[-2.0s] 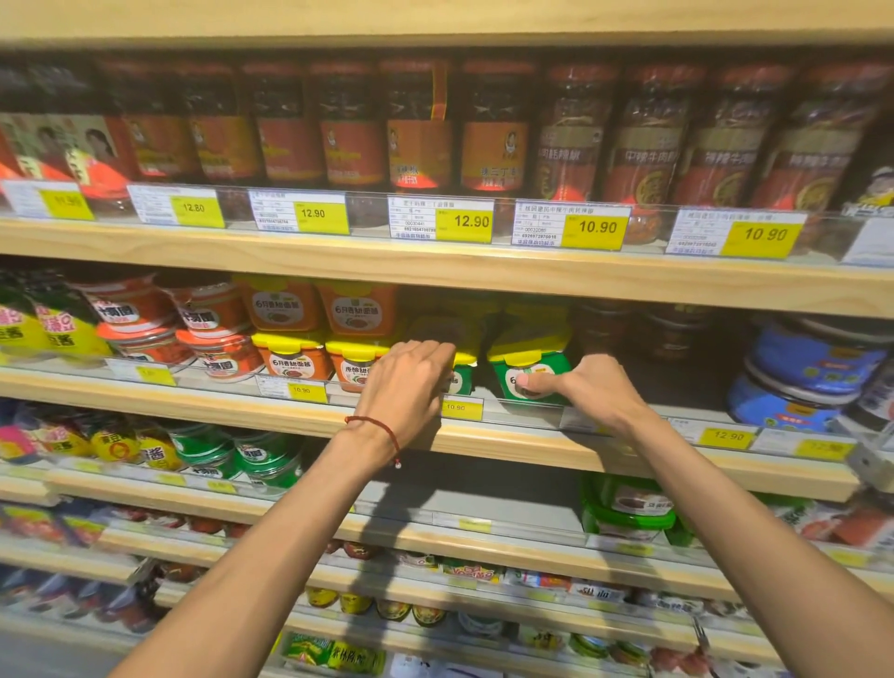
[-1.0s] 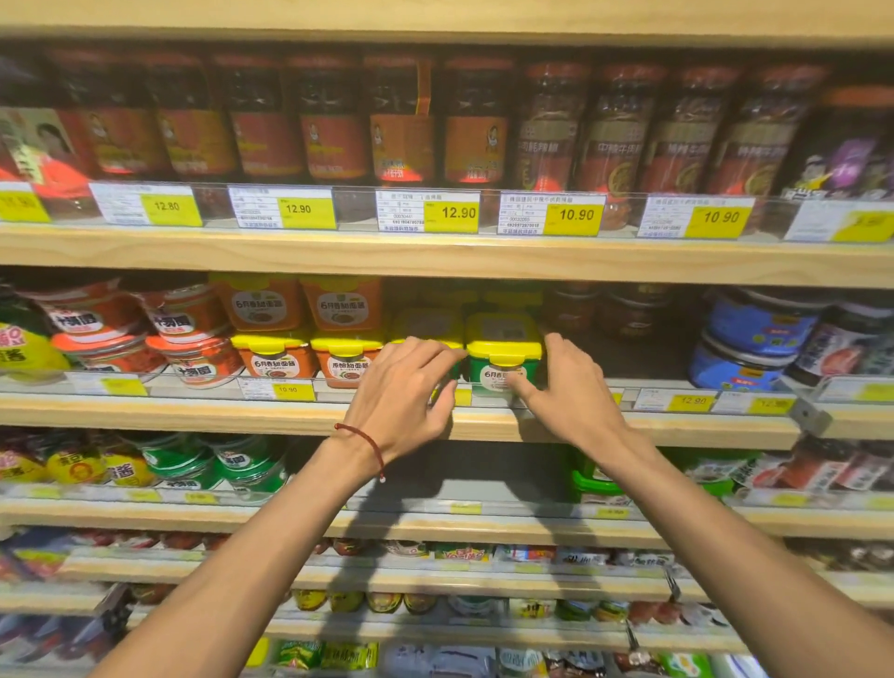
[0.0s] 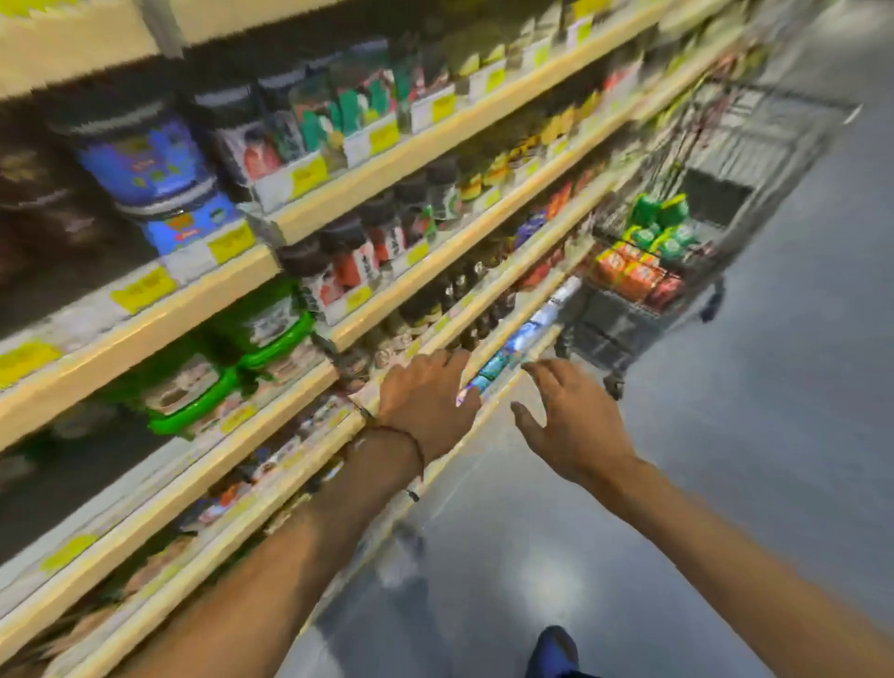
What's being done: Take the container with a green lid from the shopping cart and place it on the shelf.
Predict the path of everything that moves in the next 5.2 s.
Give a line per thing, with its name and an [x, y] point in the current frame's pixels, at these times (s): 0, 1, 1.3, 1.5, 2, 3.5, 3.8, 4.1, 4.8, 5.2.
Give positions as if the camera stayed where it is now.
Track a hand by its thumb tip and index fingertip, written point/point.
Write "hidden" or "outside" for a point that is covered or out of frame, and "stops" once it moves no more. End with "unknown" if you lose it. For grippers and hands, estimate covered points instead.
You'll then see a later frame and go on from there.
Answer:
green tub with yellow lid: [644, 211] [644, 211] [644, 211] [644, 211] [644, 211] [653, 227] [651, 236] [651, 233] [673, 202] [713, 191]
green tub with yellow lid: [673, 210] [673, 210] [673, 210] [673, 210] [673, 210] [670, 216] [667, 220] [672, 211] [703, 173] [719, 158]
left hand: [478, 385]/[465, 350] [735, 210]/[718, 209] [745, 185]/[723, 190] [750, 174]/[732, 182] [721, 180]/[702, 192] [677, 216]/[649, 231] [677, 224]/[644, 242] [673, 227]/[650, 234] [706, 198]/[672, 198] [745, 183]/[718, 181]
right hand: [516, 410]/[531, 374] [778, 200]/[785, 191] [783, 179]/[784, 173] [787, 168]/[780, 164] [750, 174]/[743, 173] [679, 220]/[674, 213] [677, 222]/[665, 217] [680, 212]/[670, 211] [717, 178]/[702, 171] [745, 160]/[715, 158]

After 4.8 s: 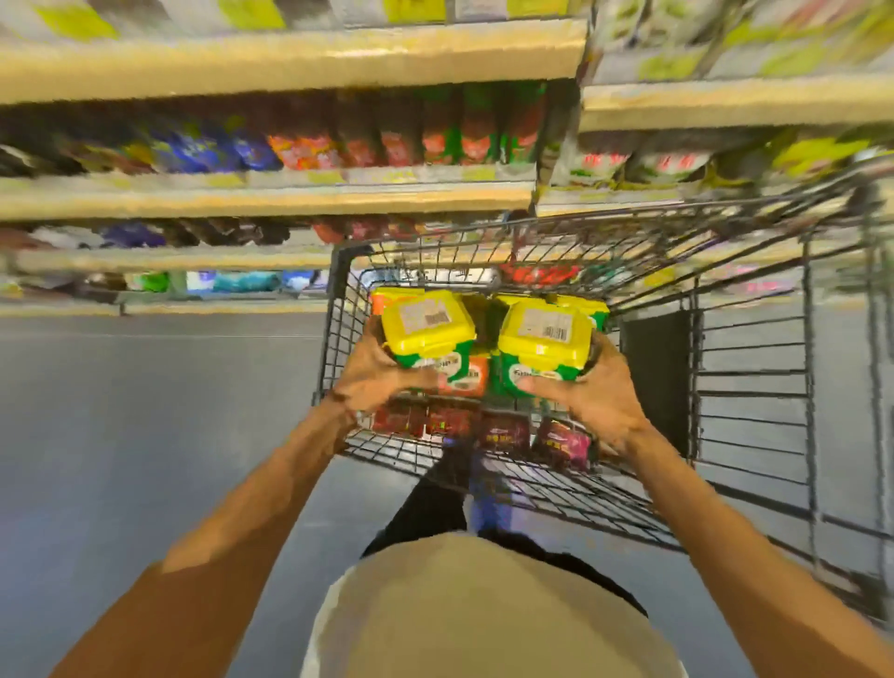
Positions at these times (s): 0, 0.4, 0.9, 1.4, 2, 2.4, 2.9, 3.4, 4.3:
green tub with yellow lid: [429, 335] [282, 423] outside outside outside outside outside hidden outside
green tub with yellow lid: [543, 347] [435, 375] outside outside outside outside outside outside outside
left hand: [441, 391]/[426, 329] [323, 476]/[282, 414] outside outside outside outside outside unknown
right hand: [520, 386]/[549, 342] [413, 442]/[433, 363] outside outside outside outside unknown

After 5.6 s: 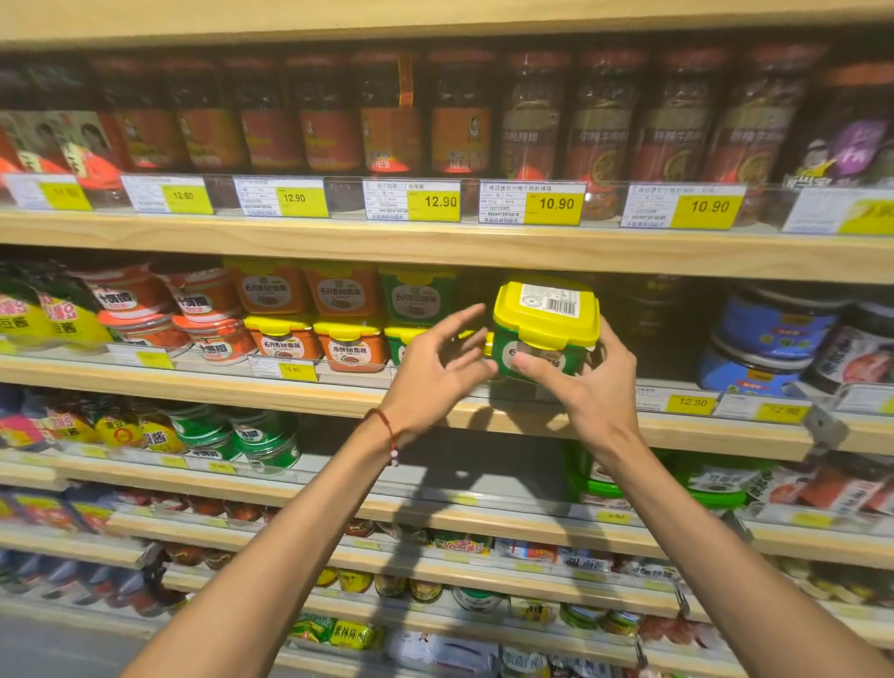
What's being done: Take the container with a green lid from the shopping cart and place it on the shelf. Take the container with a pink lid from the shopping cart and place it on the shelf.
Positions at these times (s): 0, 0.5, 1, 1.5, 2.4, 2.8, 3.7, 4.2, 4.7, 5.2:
green tub with yellow lid: [546, 331] [517, 314] [501, 304] stops
left hand: [495, 368]/[485, 309] [499, 345]/[486, 297] [484, 317]/[449, 295] [484, 316]/[460, 304] outside/[778, 627] outside outside outside outside outside
right hand: [517, 356]/[549, 307] [512, 340]/[524, 304] [519, 326]/[547, 305] [533, 326]/[539, 324] outside outside unknown

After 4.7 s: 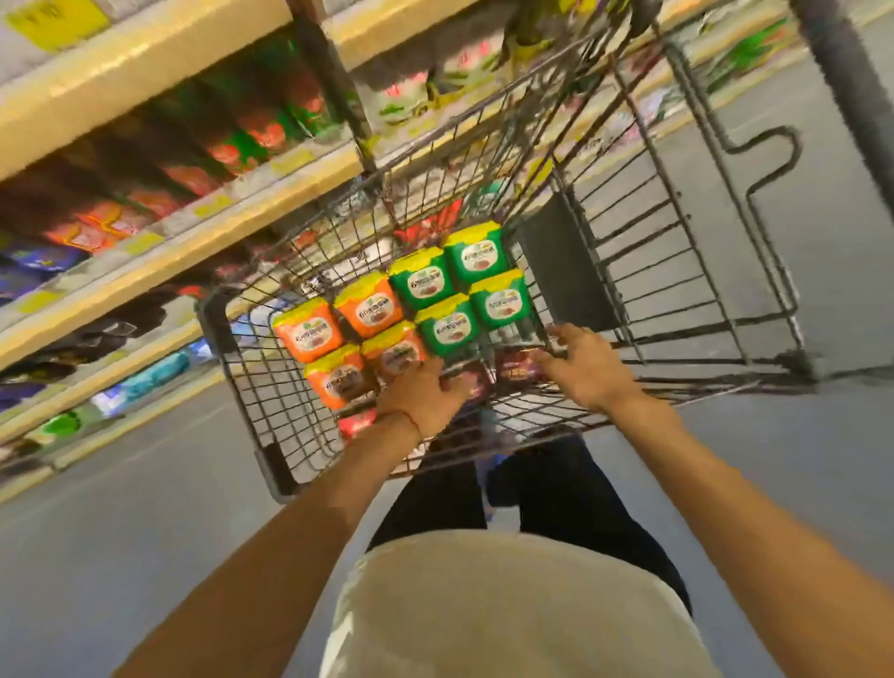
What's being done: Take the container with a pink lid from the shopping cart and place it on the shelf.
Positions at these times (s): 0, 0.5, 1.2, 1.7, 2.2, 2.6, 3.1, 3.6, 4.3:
purple-label jar with clear lid: [467, 379] [467, 379] [475, 374] [471, 372] [417, 358] [334, 405] outside outside outside
purple-label jar with clear lid: [518, 365] [518, 365] [520, 355] [519, 356] [495, 344] [435, 357] [198, 555] outside outside
left hand: [471, 377]/[445, 367] [475, 377]/[453, 376] [489, 377]/[459, 370] [495, 371]/[447, 361] [450, 355]/[396, 343] [387, 404]/[307, 396] outside outside outside
right hand: [533, 355]/[548, 335] [518, 362]/[524, 344] [510, 372]/[527, 343] [507, 376]/[528, 345] [484, 377]/[494, 335] [432, 414]/[433, 346] [223, 657]/[189, 495] outside outside

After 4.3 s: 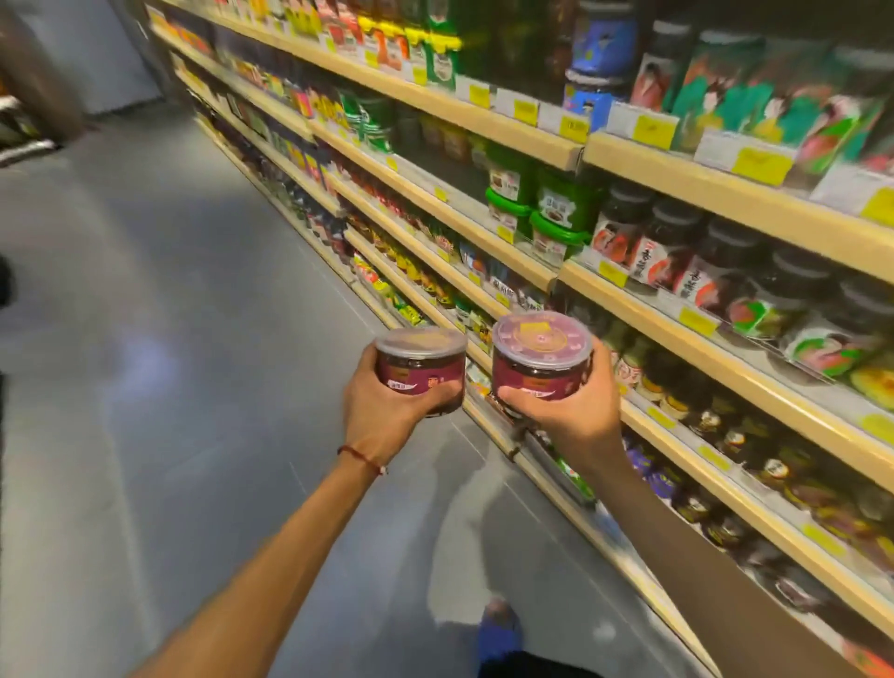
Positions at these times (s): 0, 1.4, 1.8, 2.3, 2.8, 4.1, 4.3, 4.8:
purple-label jar with clear lid: [420, 368] [404, 51] [414, 44] [414, 44] [411, 43] [474, 8] [476, 9] [485, 17]
purple-label jar with clear lid: [541, 359] [461, 27] [482, 40] [470, 38] [468, 38] hidden hidden hidden
left hand: [456, 385]/[403, 338] [414, 54]/[407, 41] [421, 49]/[416, 29] [419, 51]/[417, 28] [417, 50]/[414, 27] [490, 22]/[466, 7] [493, 25]/[463, 5] [493, 33]/[474, 15]
right hand: [507, 401]/[563, 337] [439, 50]/[496, 32] [468, 43]/[499, 76] [465, 58]/[489, 79] [465, 53]/[496, 76] [495, 73]/[503, 65] [493, 75]/[504, 52] [496, 72]/[518, 36]

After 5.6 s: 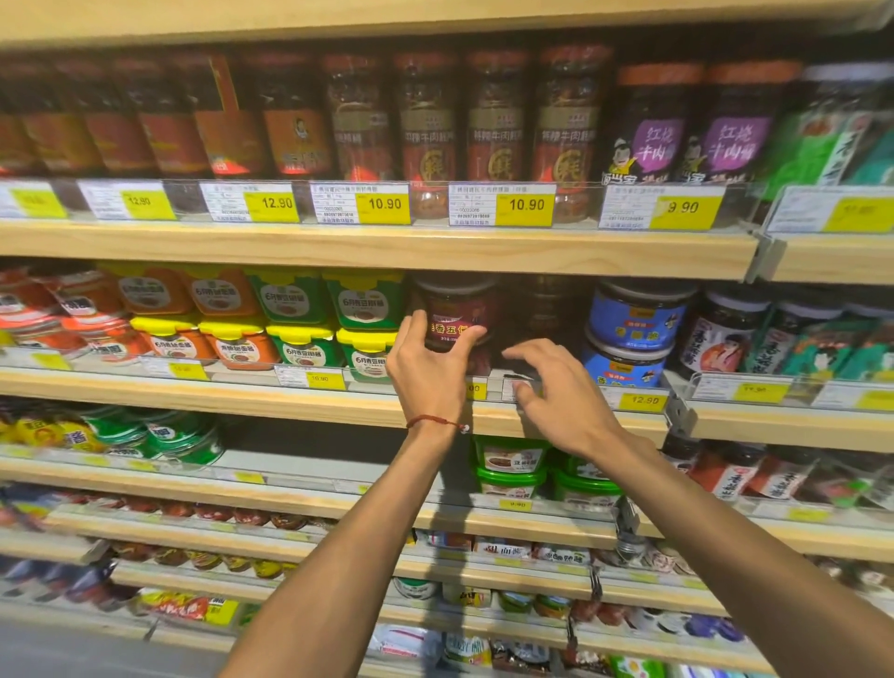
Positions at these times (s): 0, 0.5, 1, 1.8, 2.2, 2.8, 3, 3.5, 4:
left hand: [484, 320]/[435, 318] [475, 328]/[422, 312] [560, 451]/[547, 426] outside outside outside outside outside outside
right hand: [517, 383]/[503, 349] [541, 392]/[535, 370] [612, 463]/[615, 437] outside outside outside outside outside outside

